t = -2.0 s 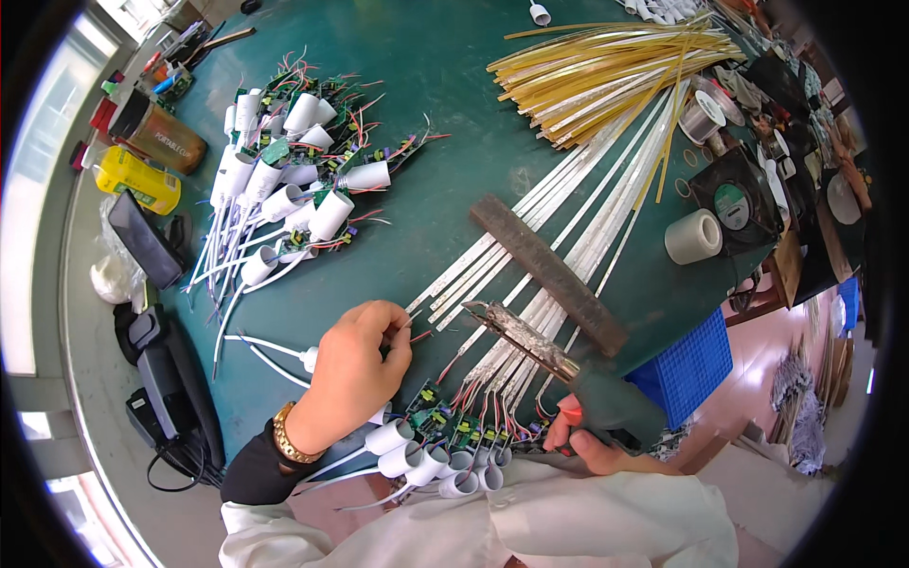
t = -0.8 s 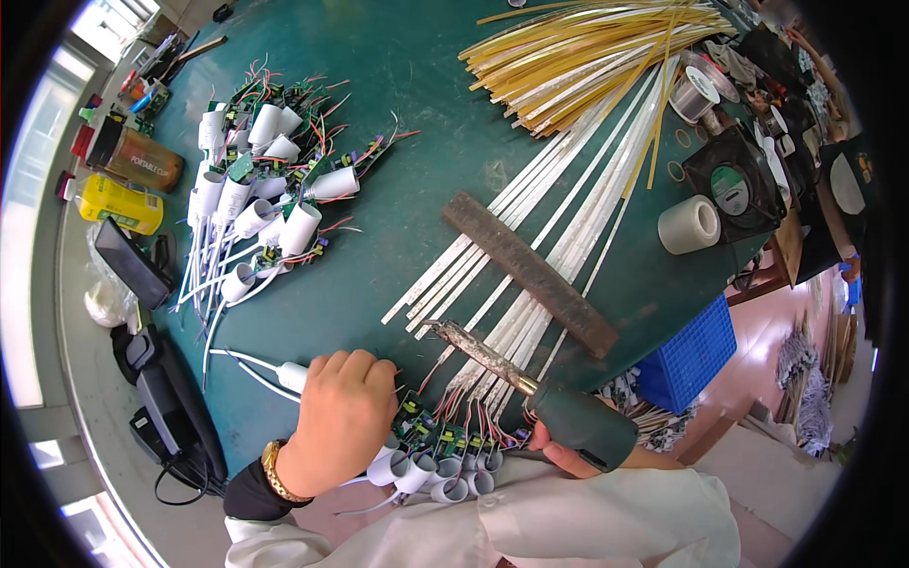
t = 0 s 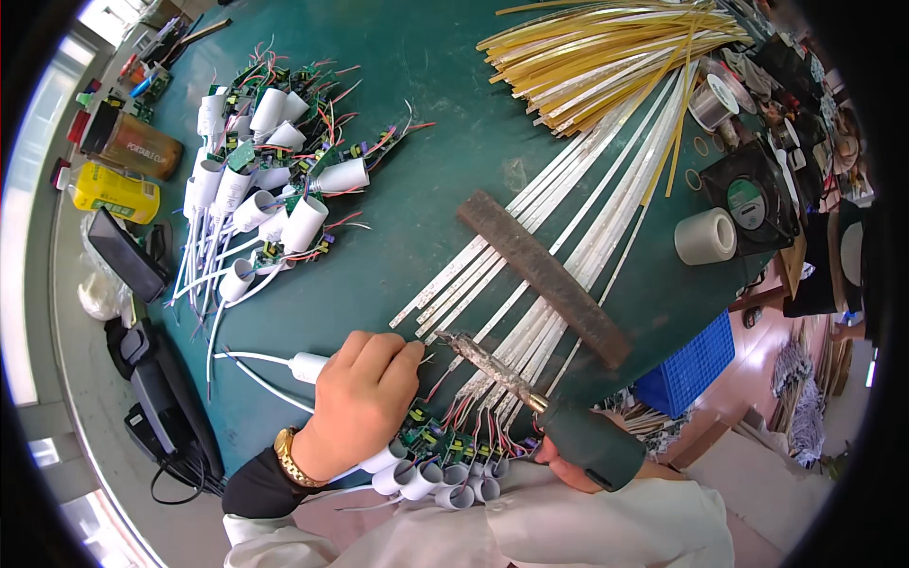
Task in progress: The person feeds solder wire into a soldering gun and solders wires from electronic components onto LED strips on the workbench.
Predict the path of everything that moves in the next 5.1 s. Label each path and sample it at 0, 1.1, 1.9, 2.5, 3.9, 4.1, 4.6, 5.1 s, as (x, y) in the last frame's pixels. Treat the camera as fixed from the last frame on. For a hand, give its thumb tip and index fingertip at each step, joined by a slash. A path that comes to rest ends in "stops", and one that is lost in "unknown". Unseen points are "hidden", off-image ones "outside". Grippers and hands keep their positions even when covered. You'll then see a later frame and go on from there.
left hand: (402, 369)/(419, 349) (404, 370)/(420, 348) (404, 371)/(420, 349) (410, 378)/(420, 347) (412, 356)/(413, 350) stops
right hand: (545, 466)/(540, 437) (546, 467)/(544, 441) (555, 458)/(548, 450) (560, 455)/(558, 439) (549, 459)/(542, 437) (550, 459)/(544, 436) (553, 460)/(547, 441) (560, 460)/(559, 445)

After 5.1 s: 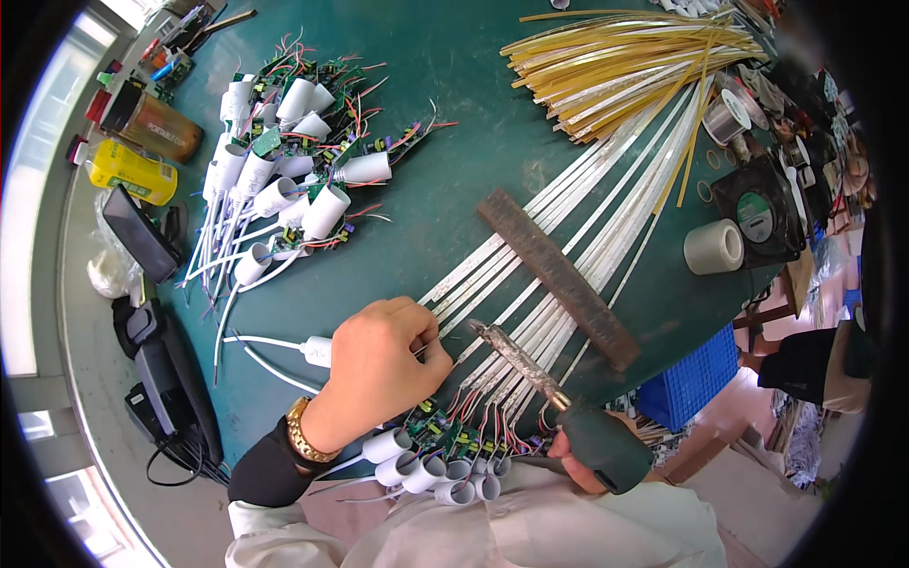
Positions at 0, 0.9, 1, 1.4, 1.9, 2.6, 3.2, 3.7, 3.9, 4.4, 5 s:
dark green soldering gun: (587, 432) (611, 401) (608, 400) (605, 396) (602, 396) (598, 390) (596, 400) (602, 403) (599, 403) (587, 414) (564, 427)
white socket with circuit board and cable: (320, 352) (318, 351) (309, 348) (334, 427) (377, 445) stops
white socket with circuit board and cable: (253, 264) (253, 264) (253, 264) (253, 264) (253, 260) (238, 276) (301, 376) (305, 368) (308, 370) (319, 373) (323, 374)
long white LED strip: (551, 224) (551, 224) (551, 224) (588, 256) hidden hidden hidden hidden hidden hidden hidden
long white LED strip: (585, 227) (585, 227) (585, 227) (594, 256) hidden hidden hidden hidden hidden hidden hidden
left hand: (426, 346)/(424, 342) (429, 349)/(422, 339) (410, 348)/(403, 336) (441, 416)/(447, 408) (340, 234)/(342, 216) (182, 246)/(183, 248) (411, 328)/(403, 327) (407, 351)/(408, 345) (414, 354)/(413, 348) (420, 346)/(420, 342) (426, 349)/(418, 347)
right hand: (561, 461)/(561, 446) (578, 435)/(578, 406) (578, 437)/(577, 396) (574, 433)/(571, 393) (569, 430)/(568, 395) (569, 429)/(568, 392) (561, 433)/(565, 420) (570, 431)/(568, 399) (565, 434)/(567, 408) (552, 451)/(560, 422) (552, 456)/(551, 443)

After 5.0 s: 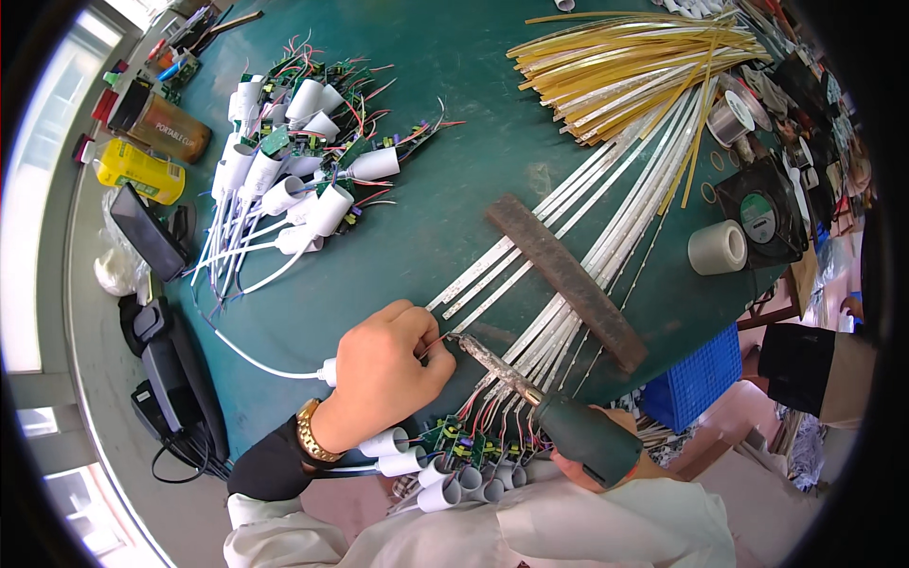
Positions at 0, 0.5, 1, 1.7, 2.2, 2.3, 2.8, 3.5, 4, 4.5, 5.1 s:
dark green soldering gun: (570, 426) (592, 424) (589, 425) (608, 430) (586, 433) (587, 432) (579, 433) (577, 429) (580, 430) (568, 429) (593, 430)
right hand: (557, 454)/(557, 441) (562, 461)/(563, 447) (572, 452)/(572, 444) (580, 440)/(563, 437) (572, 447)/(573, 452) (571, 447)/(572, 450) (557, 466)/(559, 443) (559, 455)/(561, 451) (559, 457)/(561, 451) (556, 453)/(557, 445) (560, 461)/(566, 446)

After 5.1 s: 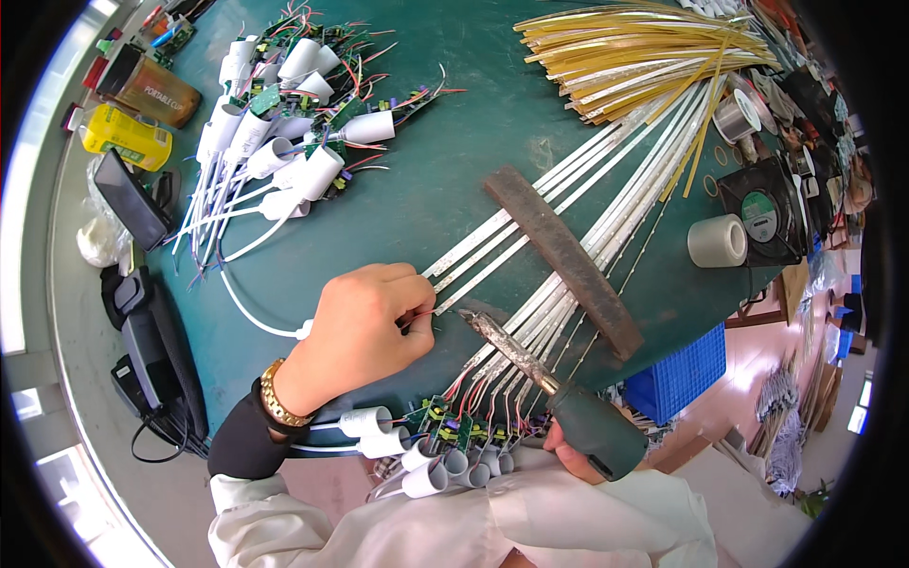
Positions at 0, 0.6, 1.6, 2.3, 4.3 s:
dark green soldering gun: (581, 417) (585, 414) (579, 412) (563, 423) (559, 427)
right hand: (546, 447)/(553, 433) (560, 422)/(556, 409) (546, 446)/(539, 427) (538, 459)/(542, 441) (538, 472)/(534, 427)

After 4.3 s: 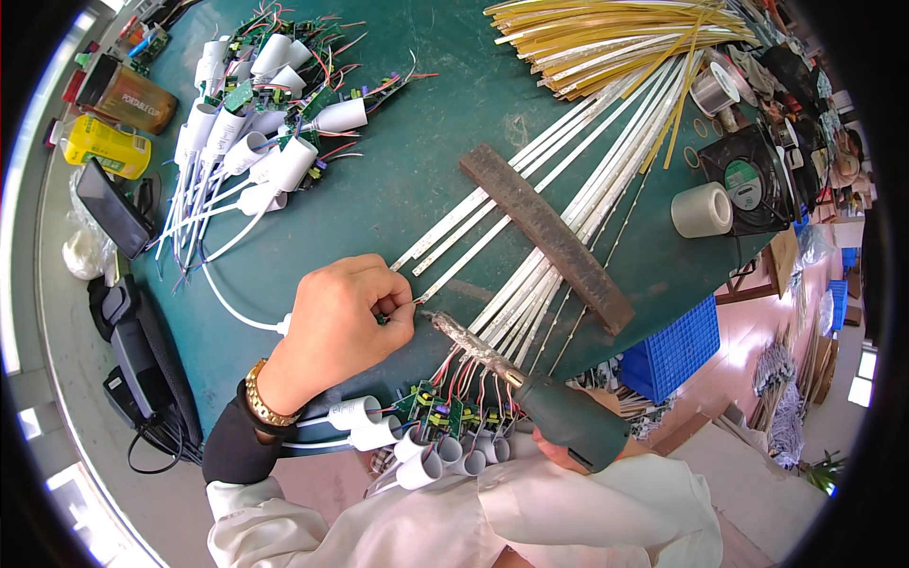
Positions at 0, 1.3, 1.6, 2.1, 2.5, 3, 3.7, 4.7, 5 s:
dark green soldering gun: (554, 409) (574, 398) (647, 369) (837, 304) hidden (790, 146) (828, 210) (720, 314) (658, 331)
left hand: (398, 307)/(399, 306) (398, 305)/(399, 305) (391, 303)/(388, 304) (383, 297)/(378, 297) (395, 302)/(391, 296) (398, 304)/(391, 298) (395, 305)/(389, 300) (396, 307)/(393, 304) (399, 307)/(398, 304)
right hand: (536, 457)/(529, 411) (536, 435)/(537, 413) (598, 393)/(609, 352) (804, 295)/(815, 262) unknown

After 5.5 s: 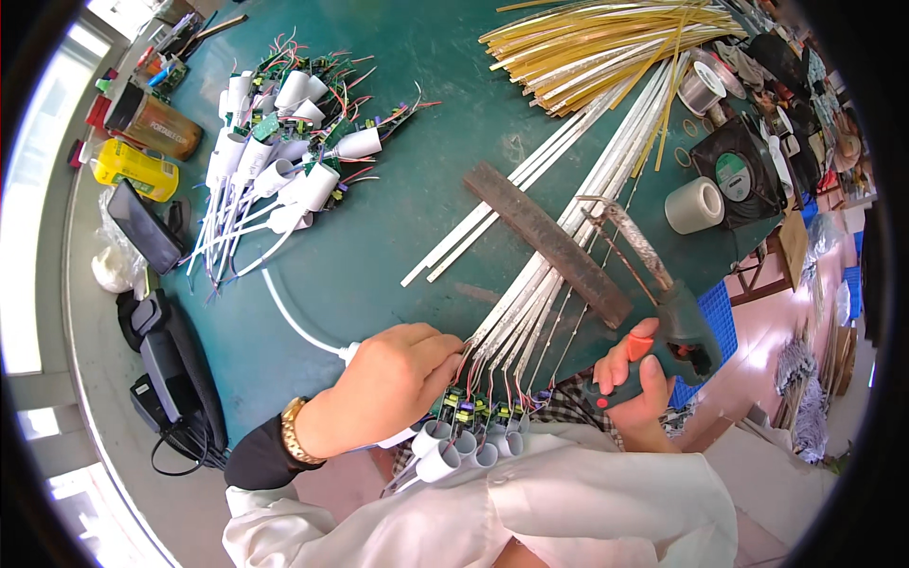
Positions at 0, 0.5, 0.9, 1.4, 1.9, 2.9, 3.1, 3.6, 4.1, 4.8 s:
dark green soldering gun: (679, 319) (670, 314) (665, 317) (655, 317) (654, 317) (554, 250) (562, 243) (567, 233) (514, 283) (497, 266)
white socket with circuit board and cable: (317, 187) (317, 187) (317, 187) (317, 187) (321, 232) (338, 339) (343, 341) (351, 355) (349, 358) (343, 354)
long white LED strip: (561, 220) (576, 201) (576, 201) (576, 201) hidden hidden hidden hidden hidden hidden
right hand: (650, 360)/(636, 325) (642, 356)/(626, 320) (639, 360)/(621, 325) (627, 357)/(613, 323) (625, 353)/(614, 321) (470, 326)/(490, 273) (485, 315)/(509, 244) (501, 319)/(523, 250) (494, 339)/(504, 308) (479, 327)/(493, 315)

